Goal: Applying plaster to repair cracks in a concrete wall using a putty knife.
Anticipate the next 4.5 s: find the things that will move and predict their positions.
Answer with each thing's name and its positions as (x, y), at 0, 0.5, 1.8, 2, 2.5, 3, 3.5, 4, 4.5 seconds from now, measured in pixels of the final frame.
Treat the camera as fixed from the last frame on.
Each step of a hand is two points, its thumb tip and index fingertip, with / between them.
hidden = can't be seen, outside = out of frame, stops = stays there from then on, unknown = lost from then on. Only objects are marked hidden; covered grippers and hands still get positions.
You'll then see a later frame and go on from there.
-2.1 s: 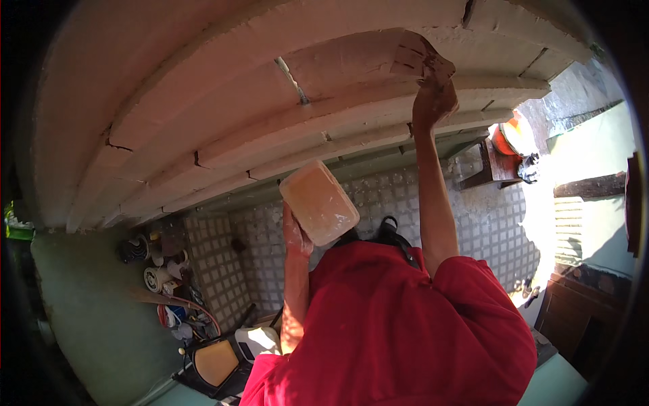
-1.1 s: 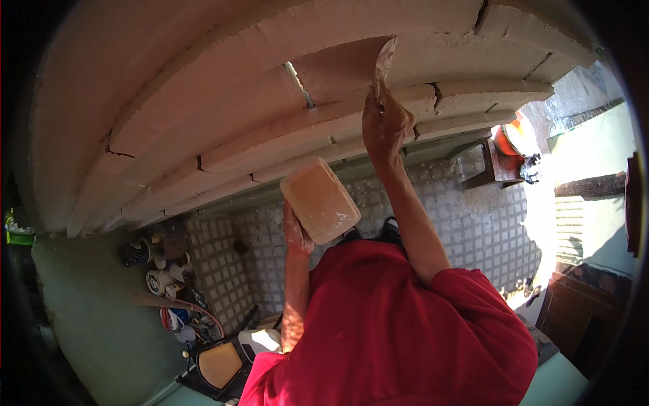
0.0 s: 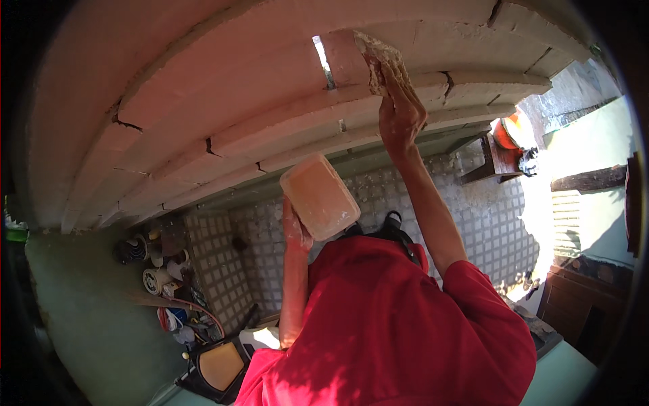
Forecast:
plaster-covered putty knife: (382, 63) (386, 85) (358, 63) (359, 63) (367, 66) (377, 51) (419, 77) (344, 82) (352, 77)
left hand: (283, 195)/(297, 184) (276, 201)/(291, 188) (278, 204)/(293, 187) (278, 208)/(293, 191) (282, 206)/(296, 188) (282, 210)/(296, 195) (287, 205)/(301, 191) (284, 203)/(298, 189) (291, 190)/(306, 180)
right hand: (390, 87)/(385, 67) (398, 101)/(384, 82) (375, 82)/(354, 65) (379, 83)/(356, 66) (384, 90)/(364, 72) (396, 78)/(377, 57) (421, 93)/(417, 71) (352, 106)/(347, 85) (358, 104)/(355, 83)

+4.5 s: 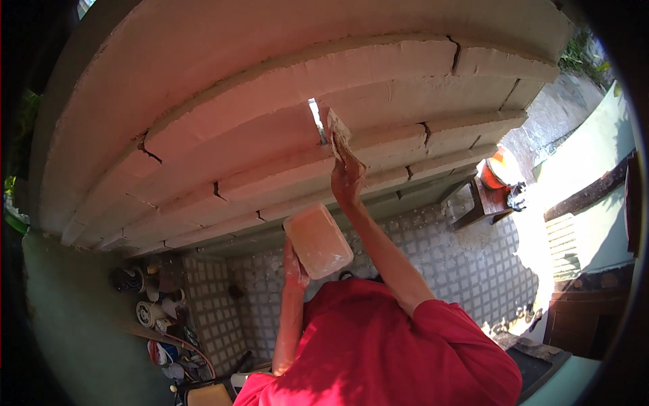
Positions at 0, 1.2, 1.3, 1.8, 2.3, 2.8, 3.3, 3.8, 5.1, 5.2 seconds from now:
rectangular plastic plaster tub: (318, 241) (325, 229) (325, 229) (324, 229) (323, 229) (317, 232) (317, 230) (313, 232) stops
plaster-covered putty knife: (339, 134) (355, 119) (394, 110) (388, 109) (355, 106) (359, 113) (387, 131) (332, 141) (365, 114) (336, 125)
left hand: (287, 236)/(300, 228) (293, 224)/(306, 217) (292, 223)/(306, 216) unknown
right hand: (344, 158)/(341, 139) (361, 144)/(361, 122) (390, 133)/(394, 110) (385, 134)/(387, 109) (364, 124)/(351, 107) (370, 135)/(356, 117) (391, 152)/(385, 129) (339, 166)/(333, 144) (363, 138)/(362, 116) (346, 151)/(340, 126)

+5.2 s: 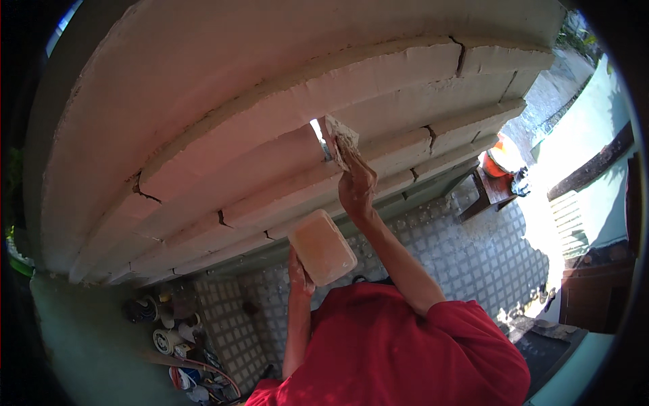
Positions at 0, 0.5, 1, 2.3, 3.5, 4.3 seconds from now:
plaster-covered putty knife: (341, 140) (334, 144) (333, 146) (383, 122) (336, 145) (355, 128)
left hand: (290, 243)/(304, 235) (294, 239)/(307, 230) (291, 244)/(304, 235) (288, 248)/(301, 239) (282, 254)/(294, 245) (285, 253)/(298, 244)
right hand: (353, 166)/(346, 141) (348, 174)/(340, 149) (346, 172)/(335, 148) (394, 132)/(392, 122) (352, 171)/(350, 150) (357, 153)/(352, 130)

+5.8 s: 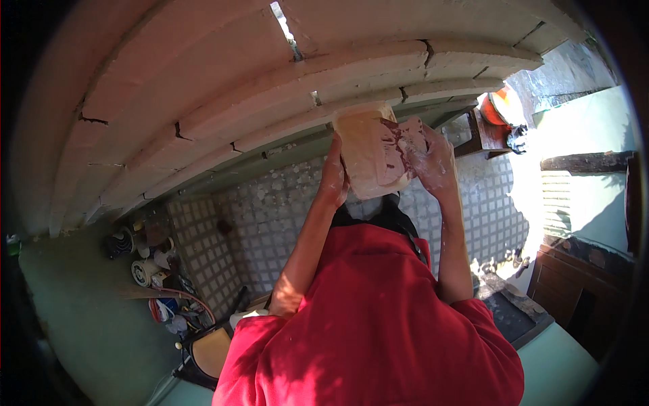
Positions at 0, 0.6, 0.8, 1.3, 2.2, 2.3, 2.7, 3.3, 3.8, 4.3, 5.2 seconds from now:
rectangular plastic plaster tub: (367, 150) (435, 133) (440, 132) (445, 130) (420, 128) (416, 131) (405, 138) (407, 141) (390, 146) (384, 152) (368, 161)
plaster-covered putty knife: (396, 147) (437, 144) (443, 141) (453, 134) (487, 32) (486, 30) (461, 15) (498, 32) (465, 24) (398, 11) (465, 18)
left hand: (334, 132)/(355, 132) (415, 115)/(421, 118) (422, 114)/(424, 117) (425, 110)/(428, 114) (392, 114)/(399, 111) (386, 119)/(393, 115) (376, 127)/(382, 122) (379, 129)/(386, 123) (361, 138)/(368, 128) (353, 144)/(361, 134) (336, 157)/(346, 145)
right hand: (405, 142)/(408, 131) (443, 135)/(444, 122) (449, 128)/(447, 120) (462, 125)/(450, 118) (493, 47)/(493, 38) (484, 42)/(486, 34) (446, 28)/(453, 10) (490, 44)/(496, 29) (460, 47)/(469, 27) (394, 33)/(396, 9) (452, 40)/(461, 19)

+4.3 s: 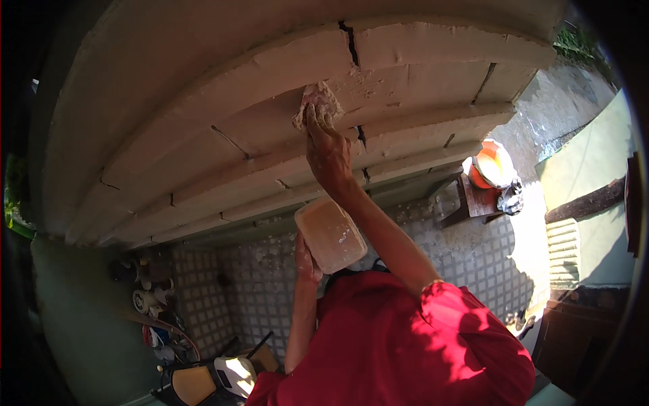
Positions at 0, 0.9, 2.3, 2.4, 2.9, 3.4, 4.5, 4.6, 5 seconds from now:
rectangular plastic plaster tub: (331, 235) (315, 244) (314, 243) (314, 244) (314, 244) (310, 243) (309, 236) stops
plaster-covered putty knife: (317, 107) (386, 94) (334, 99) (310, 110) (344, 100) (341, 114) (318, 108) (301, 116) (365, 101)
left hand: (299, 229)/(312, 219) (283, 240)/(298, 229) (282, 239)/(296, 228) (281, 240)/(295, 228) (281, 241)/(295, 230) (277, 243)/(292, 231) (276, 232)/(290, 221) stops
right hand: (317, 130)/(313, 107) (376, 123)/(380, 97) (330, 121)/(328, 98) (315, 134)/(307, 113) (346, 121)/(338, 101) (353, 124)/(349, 118) (315, 136)/(313, 115) (304, 141)/(300, 121) (360, 131)/(363, 110)

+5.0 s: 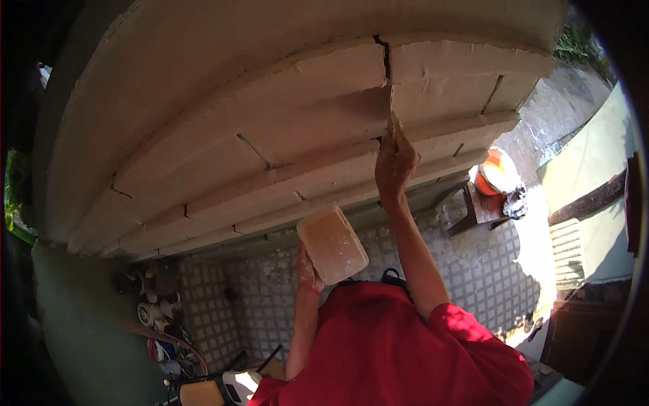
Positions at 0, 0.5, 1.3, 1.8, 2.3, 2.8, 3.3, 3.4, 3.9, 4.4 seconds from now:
rectangular plastic plaster tub: (333, 244) (322, 250) (313, 250) (314, 249) (309, 250) (309, 244) (305, 245) (302, 245) (300, 247) (296, 245)
plaster-covered putty knife: (391, 112) (358, 129) (339, 118) (345, 117) (420, 113) (351, 128) (314, 139) (331, 137) (293, 142) (305, 136)
left hand: (300, 240)/(314, 229) (290, 244)/(304, 234) (281, 245)/(296, 235) (281, 245)/(296, 234) (275, 247)/(290, 237) (277, 238)/(291, 229) (273, 240)/(287, 231) (270, 241)/(285, 230) (268, 241)/(283, 231) (265, 241)/(279, 232)
right hand: (386, 140)/(389, 120) (366, 152)/(355, 130) (357, 136)/(338, 126) (363, 139)/(344, 127) (416, 133)/(419, 119) (365, 150)/(363, 130) (324, 159)/(315, 141) (348, 158)/(343, 139) (301, 168)/(290, 147) (312, 160)/(306, 142)

